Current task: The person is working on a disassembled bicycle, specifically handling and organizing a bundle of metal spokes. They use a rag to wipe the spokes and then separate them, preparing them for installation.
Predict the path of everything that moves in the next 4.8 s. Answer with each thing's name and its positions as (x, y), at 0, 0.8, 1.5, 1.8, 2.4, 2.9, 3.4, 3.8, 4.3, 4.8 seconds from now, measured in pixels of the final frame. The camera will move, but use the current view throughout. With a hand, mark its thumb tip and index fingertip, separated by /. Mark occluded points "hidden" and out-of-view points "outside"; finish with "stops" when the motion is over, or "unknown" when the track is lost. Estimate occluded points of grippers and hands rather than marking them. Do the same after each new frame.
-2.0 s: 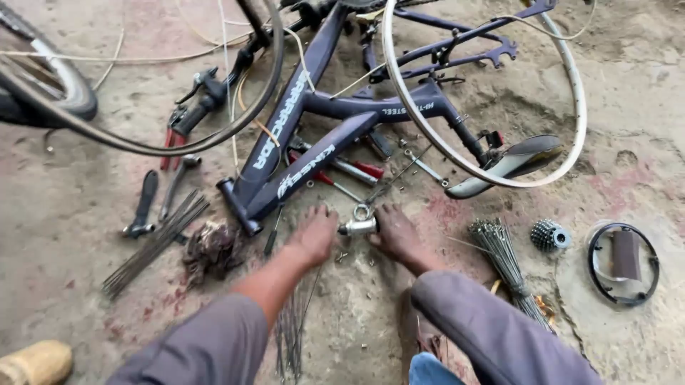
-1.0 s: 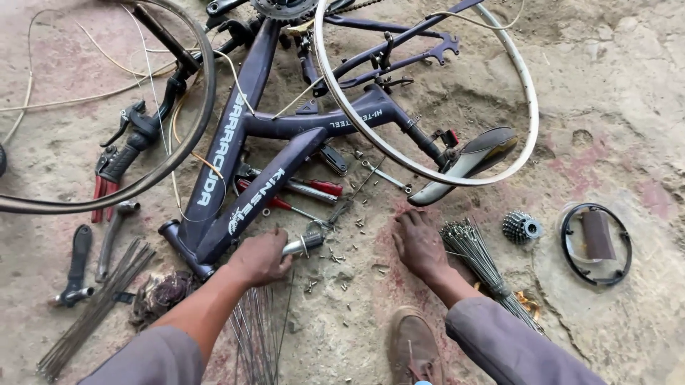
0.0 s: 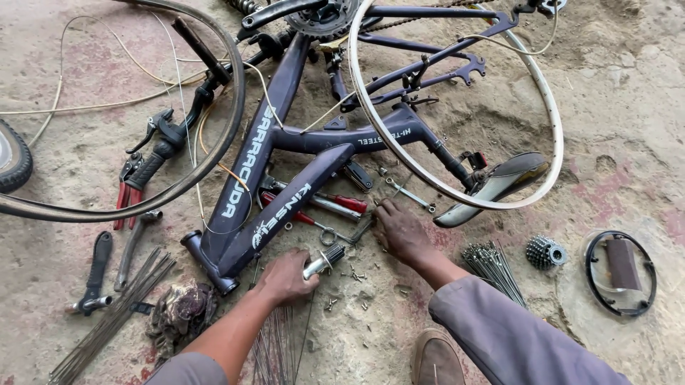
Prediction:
silver wheel hub with black splined end: (322, 262) (307, 279) stops
thin metal quick-release skewer rod: (369, 216) (343, 210) (351, 232) (349, 224) (332, 249) (288, 296) (230, 309) (150, 282) (182, 300) (269, 276)
dirty brown patterned rag: (182, 315) (182, 315) (182, 315) (182, 315) (182, 315) (182, 315) (182, 315) (182, 315) (182, 320) (154, 332)
left hand: (316, 275)/(305, 267) (340, 207)/(368, 227) (332, 211)/(377, 224) (335, 214)/(376, 232) (319, 226)/(339, 255) (274, 321)/(271, 345) (224, 327)/(228, 332) (163, 316)/(156, 311) (184, 310)/(193, 309) (253, 323)/(266, 298)
right hand: (376, 236)/(376, 218) (343, 255)/(332, 252) (388, 190)/(381, 178) (387, 188)/(385, 190) (340, 233)/(336, 219) (298, 273)/(294, 271) (389, 209)/(387, 206) (389, 210)/(388, 202) (295, 263)/(289, 262) (228, 314)/(216, 308)

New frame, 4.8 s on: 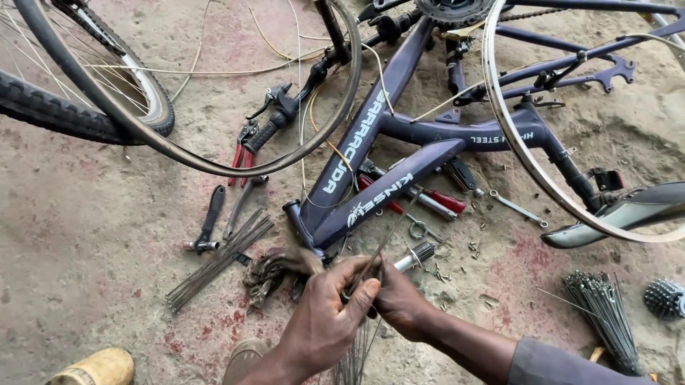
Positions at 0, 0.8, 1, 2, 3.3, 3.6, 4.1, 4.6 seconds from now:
thin metal quick-release skewer rod: (380, 248) (360, 273) (369, 264) (355, 251) (383, 222) (370, 226) (352, 250) (362, 240)
dirty brown patterned rag: (284, 273) (324, 260) (332, 241) (340, 229) (320, 256) (321, 252) (321, 255) (343, 247)
left hand: (375, 286)/(382, 267) (356, 287)/(350, 258) (360, 291)/(355, 265) (326, 271)/(329, 296) (343, 278)/(334, 256) (343, 278)/(341, 247) (341, 280)/(353, 276) (338, 275)/(352, 268)
right hand: (344, 273)/(334, 265) (374, 236)/(361, 234) (391, 210)/(378, 212) (400, 182)/(387, 193) (347, 263)/(350, 287) (359, 251)/(353, 271) (364, 257)/(358, 247) (395, 232)/(385, 240)

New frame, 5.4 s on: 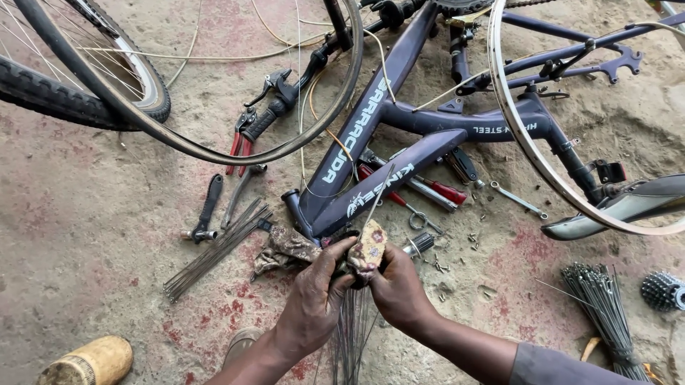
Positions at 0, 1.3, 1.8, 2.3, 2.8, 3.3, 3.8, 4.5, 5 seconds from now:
thin metal quick-release skewer rod: (371, 214) (261, 246) (280, 247) (287, 253) (334, 254) (359, 269) (366, 279) (369, 269) (367, 275)
dirty brown patterned rag: (326, 251) (371, 264) (379, 209) (352, 206) stops
small silver skewer nut: (479, 184) (479, 184) (479, 184) (485, 180) hidden hidden hidden (413, 243) (399, 256)
left hand: (347, 276)/(354, 239) (240, 270)/(241, 267) (265, 281)/(262, 273) (271, 273)/(275, 275) (307, 271)/(325, 266) (331, 292)/(340, 286) (339, 298)/(347, 293) (336, 290)/(344, 290) (339, 291)/(346, 292)
right hand: (359, 264)/(354, 263) (397, 270)/(360, 247) (415, 176)/(390, 178) (479, 180)/(483, 174) (485, 199)/(482, 194) (513, 217)/(515, 214) (491, 195)/(494, 199) (409, 248)/(402, 241) (392, 265)/(387, 247)

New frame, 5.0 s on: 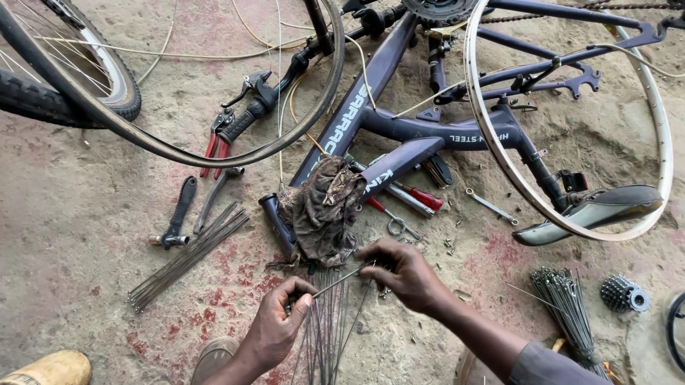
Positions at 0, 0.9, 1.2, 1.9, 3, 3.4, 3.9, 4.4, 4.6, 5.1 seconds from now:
thin metal quick-release skewer rod: (338, 281) (334, 274) (334, 275) (298, 260) (268, 225) (257, 220) (264, 214) stops
dirty brown patterned rag: (322, 212) (322, 212) (322, 212) (322, 212) (318, 213) (312, 222) (309, 218) (312, 218) (312, 217) (316, 233)
small silver skewer nut: (371, 262) (378, 246) (376, 246) (319, 279) (305, 261) (304, 250) (310, 253) (307, 254) (310, 252) (321, 256)
left hand: (309, 299)/(317, 300) (302, 294)/(310, 294) (303, 294)/(311, 296) (315, 284)/(322, 270) (294, 264)/(304, 255) (290, 252)/(302, 247) (302, 254)/(309, 251) (297, 250)/(308, 252) (302, 252)/(306, 248) (315, 260)/(317, 256)
right hand: (364, 271)/(360, 253) (386, 244)/(372, 237) (385, 244)/(371, 237) (327, 278)/(322, 272) (344, 213)/(351, 211) (339, 237)/(338, 230) (319, 256)/(316, 254) (316, 269)/(310, 256) (316, 265)/(314, 256) (337, 253)/(325, 255)

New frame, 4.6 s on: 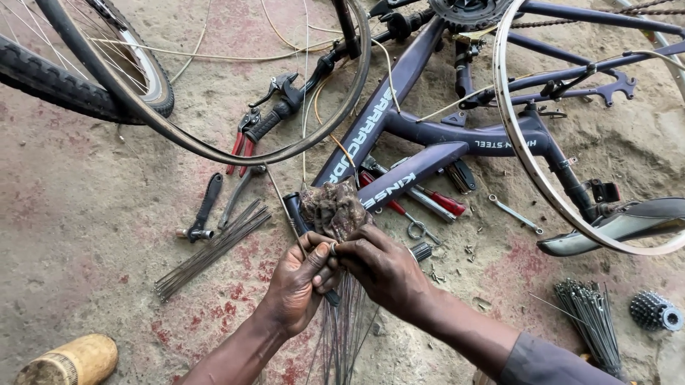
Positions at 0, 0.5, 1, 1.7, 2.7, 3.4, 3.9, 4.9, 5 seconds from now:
thin metal quick-release skewer rod: (288, 216) (291, 213) (294, 215) (278, 210) (355, 237) (359, 239) (356, 246) (358, 266) (363, 268)
dirty brown patterned rag: (335, 215) (338, 231) (337, 223) (344, 223) (351, 211) stops
small silver skewer nut: (333, 248) (344, 252) (344, 253) (332, 249) (390, 230) (395, 213) (396, 229) (399, 254) (404, 258)
left hand: (325, 249)/(329, 245) (338, 256)/(340, 252) (334, 256)/(336, 248) (322, 248)/(324, 246) (330, 255)/(347, 243) (331, 261)/(337, 264) (323, 261)/(326, 261) (327, 277)/(330, 277) (329, 277)/(332, 276)
right hand: (339, 261)/(337, 252) (360, 251)/(348, 252) (366, 241)/(361, 223) (376, 195)/(373, 187) (388, 230)/(385, 221) (406, 213)/(398, 204) (402, 231)/(393, 226) (401, 251)/(406, 271) (401, 267)/(396, 259)

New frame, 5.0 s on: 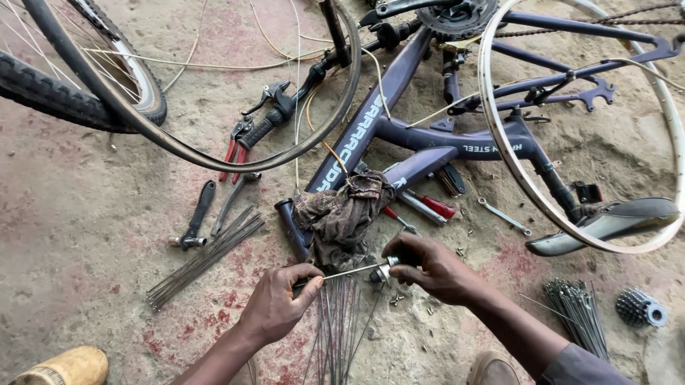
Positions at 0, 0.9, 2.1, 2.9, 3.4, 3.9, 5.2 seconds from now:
silver wheel hub with black splined end: (389, 269) (389, 269) (389, 269) (389, 269) (395, 262) (362, 248) (359, 245)
thin metal quick-release skewer rod: (351, 272) (375, 311) (505, 231) (514, 214) stops
small silver skewer nut: (392, 261) (412, 311) hidden (519, 254) stops
left hand: (318, 282)/(321, 280) (343, 310)/(344, 310) (390, 341)/(389, 333) (364, 337)/(365, 326) (385, 285)/(378, 254) (364, 267)/(353, 259) (348, 270)/(337, 245)
right hand: (389, 270)/(385, 262) (408, 302)/(408, 321) (505, 255)/(486, 254) (461, 229)/(462, 199) (467, 251)/(467, 233) (430, 284)/(419, 264) (432, 277)/(429, 262)

